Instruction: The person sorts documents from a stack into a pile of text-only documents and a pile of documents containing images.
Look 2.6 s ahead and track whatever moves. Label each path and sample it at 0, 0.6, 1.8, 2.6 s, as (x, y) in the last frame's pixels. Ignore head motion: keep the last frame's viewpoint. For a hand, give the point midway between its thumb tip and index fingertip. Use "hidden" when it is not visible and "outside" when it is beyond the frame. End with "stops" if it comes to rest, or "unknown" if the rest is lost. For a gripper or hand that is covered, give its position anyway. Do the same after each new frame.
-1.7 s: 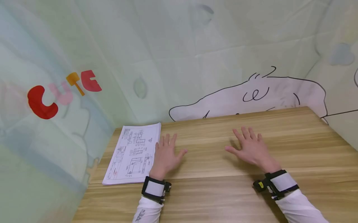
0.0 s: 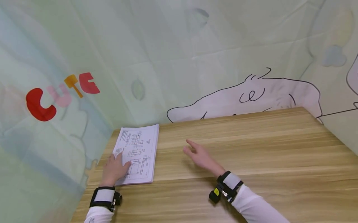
sheet with large technical drawing: (135, 153) (134, 153) (157, 150) (179, 135)
left hand: (129, 157) (128, 158) (150, 157) (160, 142)
right hand: (189, 144) (174, 152) (175, 153) (200, 142)

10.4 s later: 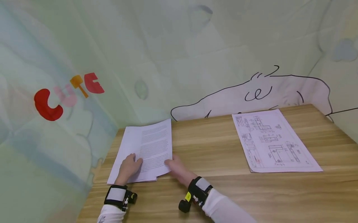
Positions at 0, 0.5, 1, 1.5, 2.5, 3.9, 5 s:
text-only sheet: (153, 149) (161, 143) (173, 134) (198, 131) (200, 143) (206, 147) (206, 147)
left hand: (141, 157) (146, 151) (162, 144) (185, 141) (187, 152) (175, 148) (137, 151)
right hand: (168, 157) (181, 151) (196, 145) (219, 136) (223, 145) (223, 141) (192, 141)

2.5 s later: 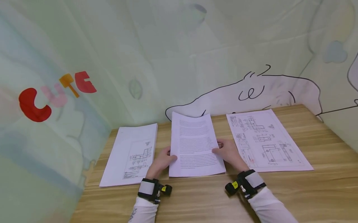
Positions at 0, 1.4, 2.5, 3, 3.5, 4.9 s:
text-only sheet: (195, 144) (200, 149) stops
sheet with small technical drawing: (132, 154) (132, 154) (132, 154) (132, 154) (136, 158) (163, 143)
left hand: (181, 152) (169, 149) (131, 152) (125, 158) (126, 158) (141, 150)
right hand: (218, 145) (218, 141) (187, 142) (174, 150) (169, 155) (181, 147)

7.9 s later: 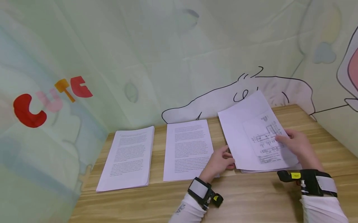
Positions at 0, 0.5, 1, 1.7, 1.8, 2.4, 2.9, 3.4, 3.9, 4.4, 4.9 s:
sheet with small technical drawing: (256, 134) (261, 137) (261, 139) stops
text-only sheet: (129, 157) (129, 157) (129, 157) (129, 157) (129, 157) (129, 157) (129, 157) (129, 157) (128, 158) (131, 158) (142, 157)
left hand: (237, 152) (242, 157) (243, 159) (239, 154) (234, 149) (187, 140) (155, 145) (129, 157) (120, 164) (125, 164) (133, 163)
right hand: (280, 133) (284, 137) (289, 139) (275, 130) (267, 128) (225, 129) (199, 139) (178, 148) (162, 161) (159, 161) (163, 158)

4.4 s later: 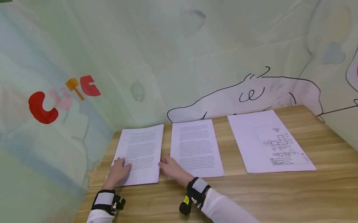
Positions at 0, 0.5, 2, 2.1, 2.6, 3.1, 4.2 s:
text-only sheet: (139, 154) (149, 153) (194, 137) (194, 139) (195, 144) (197, 146) (199, 146)
left hand: (131, 161) (139, 160) (178, 144) (178, 146) (177, 151) (180, 152) (176, 149)
right hand: (164, 159) (168, 156) (218, 138) (218, 139) (219, 144) (222, 145) (224, 141)

